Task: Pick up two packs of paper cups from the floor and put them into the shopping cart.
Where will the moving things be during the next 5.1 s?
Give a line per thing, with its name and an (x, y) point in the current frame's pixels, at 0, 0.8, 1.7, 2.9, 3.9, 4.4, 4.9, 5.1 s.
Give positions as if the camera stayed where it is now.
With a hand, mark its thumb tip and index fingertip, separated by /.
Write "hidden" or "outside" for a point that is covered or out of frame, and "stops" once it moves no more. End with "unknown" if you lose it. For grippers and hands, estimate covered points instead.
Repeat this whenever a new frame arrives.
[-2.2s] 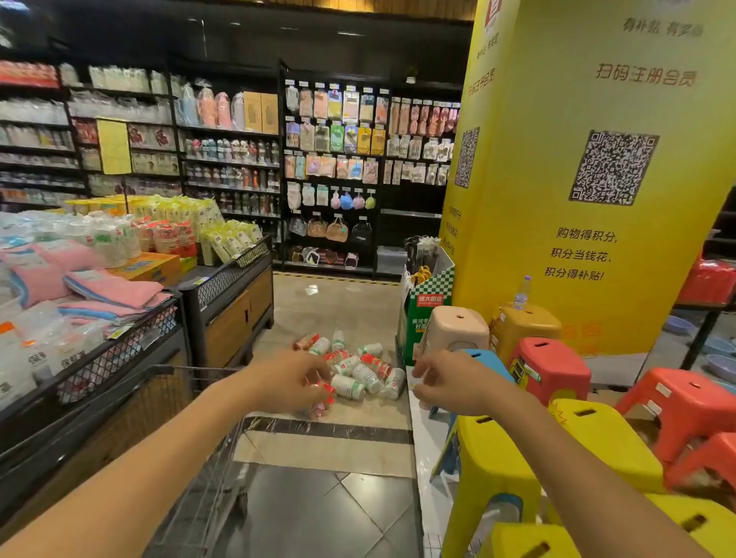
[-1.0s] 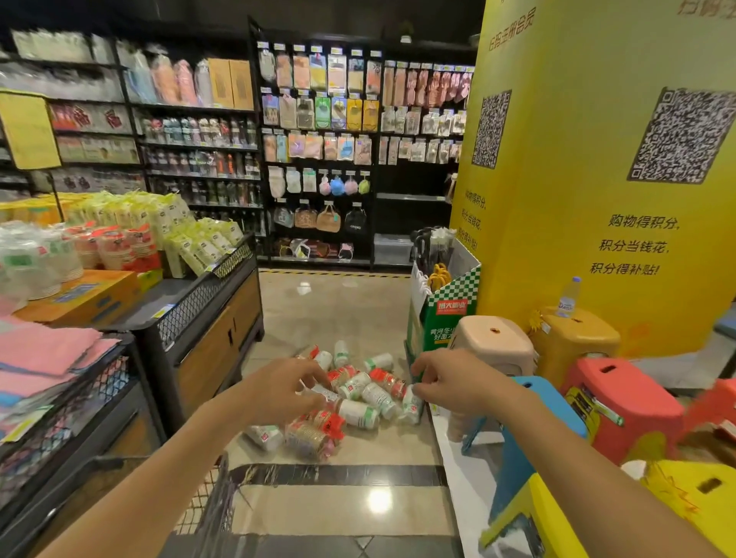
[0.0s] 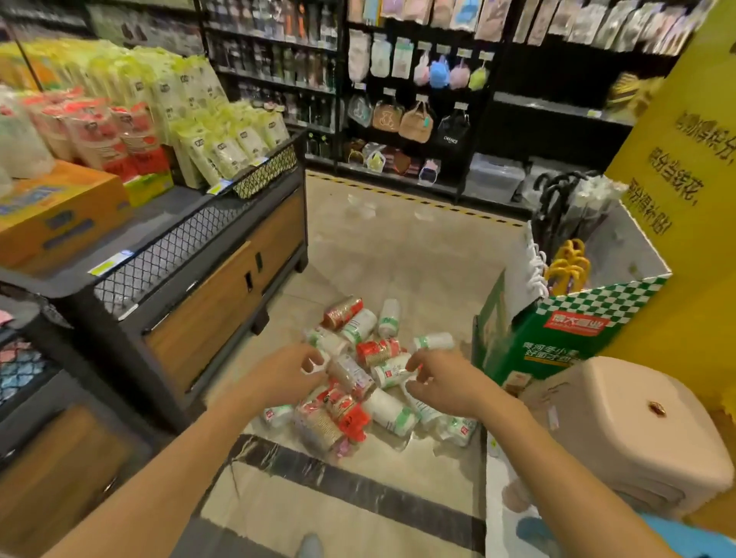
brown paper cup pack with red wrapper: (319, 427) (319, 427) (321, 421) (37, 430) outside outside outside outside
brown paper cup pack with red wrapper: (346, 413) (346, 413) (343, 409) (75, 331) outside outside outside outside
left hand: (328, 375)/(324, 366) (322, 367)/(319, 367) (323, 406)/(296, 402) outside unknown
right hand: (406, 385)/(408, 369) (352, 358)/(351, 355) (328, 394)/(338, 375) (42, 320)/outside unknown

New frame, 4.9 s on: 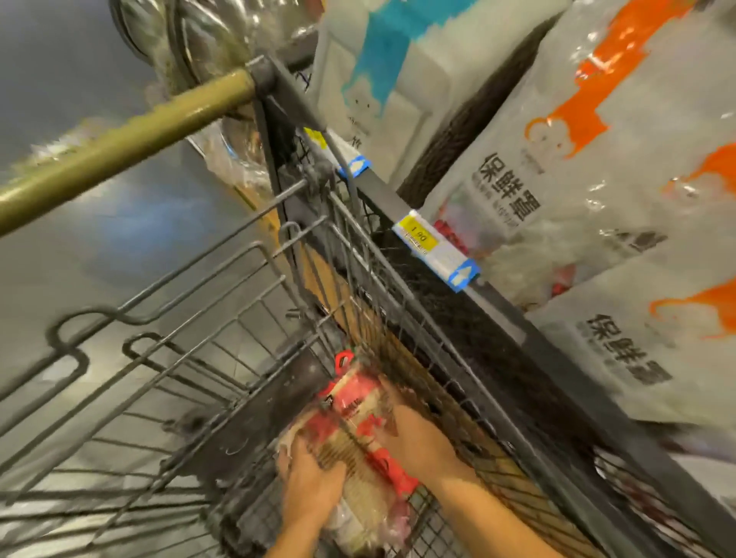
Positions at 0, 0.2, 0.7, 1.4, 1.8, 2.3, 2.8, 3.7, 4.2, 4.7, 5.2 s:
brown paper cup pack with red wrapper: (368, 423) (394, 444) stops
left hand: (337, 468)/(302, 432) (385, 475)/(376, 424) unknown
right hand: (365, 426)/(374, 395) (416, 466)/(424, 410) unknown

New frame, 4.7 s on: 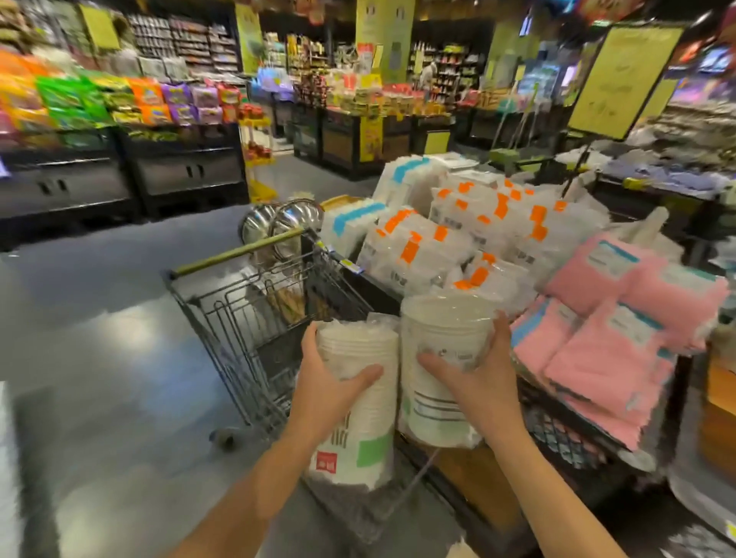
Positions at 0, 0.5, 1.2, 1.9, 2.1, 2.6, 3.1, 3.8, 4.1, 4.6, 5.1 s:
white paper cup pack with green band: (354, 403) (310, 356) (285, 384) (292, 429) (310, 401) stops
white paper cup pack with green band: (445, 368) (373, 315) (328, 337) (327, 363) stops
left hand: (383, 367)/(321, 319) (312, 318)/(265, 315) (284, 353)/(245, 369) (293, 395)/(255, 410) (302, 376)/(275, 384) (416, 302)/(423, 286) outside outside outside outside outside
right hand: (415, 356)/(479, 297) (350, 306)/(383, 270) (309, 330)/(332, 305) (302, 356)/(328, 340) (305, 338)/(330, 322) (434, 305)/(457, 290) outside unknown

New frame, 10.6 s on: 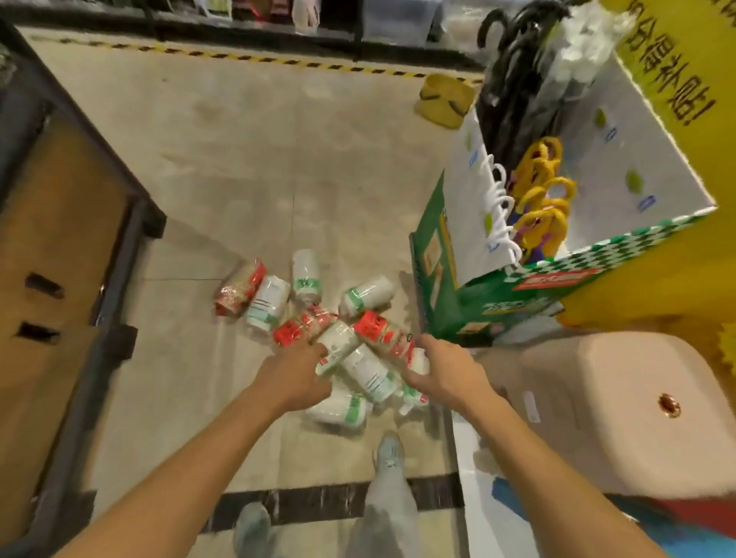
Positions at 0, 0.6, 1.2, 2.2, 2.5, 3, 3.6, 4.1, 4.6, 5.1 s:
white paper cup pack with green band: (338, 408) (338, 408) (322, 399) outside hidden hidden hidden hidden hidden hidden
white paper cup pack with green band: (370, 373) (370, 373) (362, 366) outside hidden hidden hidden hidden hidden hidden
left hand: (330, 384)/(327, 356) (344, 398)/(343, 376) (338, 411)/(334, 378) unknown
right hand: (400, 371)/(413, 349) (368, 369)/(378, 355) (352, 372)/(371, 344) outside unknown

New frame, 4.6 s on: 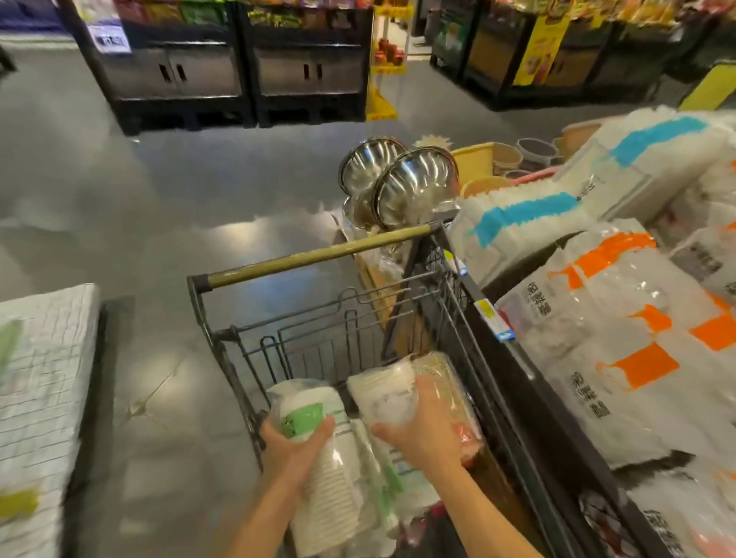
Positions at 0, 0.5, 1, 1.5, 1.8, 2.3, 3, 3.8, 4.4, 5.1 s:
white paper cup pack with green band: (397, 431) (384, 421) hidden hidden hidden hidden hidden hidden hidden hidden
left hand: (333, 419)/(273, 415) (372, 403)/(351, 364) (643, 552)/(640, 475) unknown
right hand: (368, 424)/(420, 367) (390, 403)/(426, 363) outside unknown

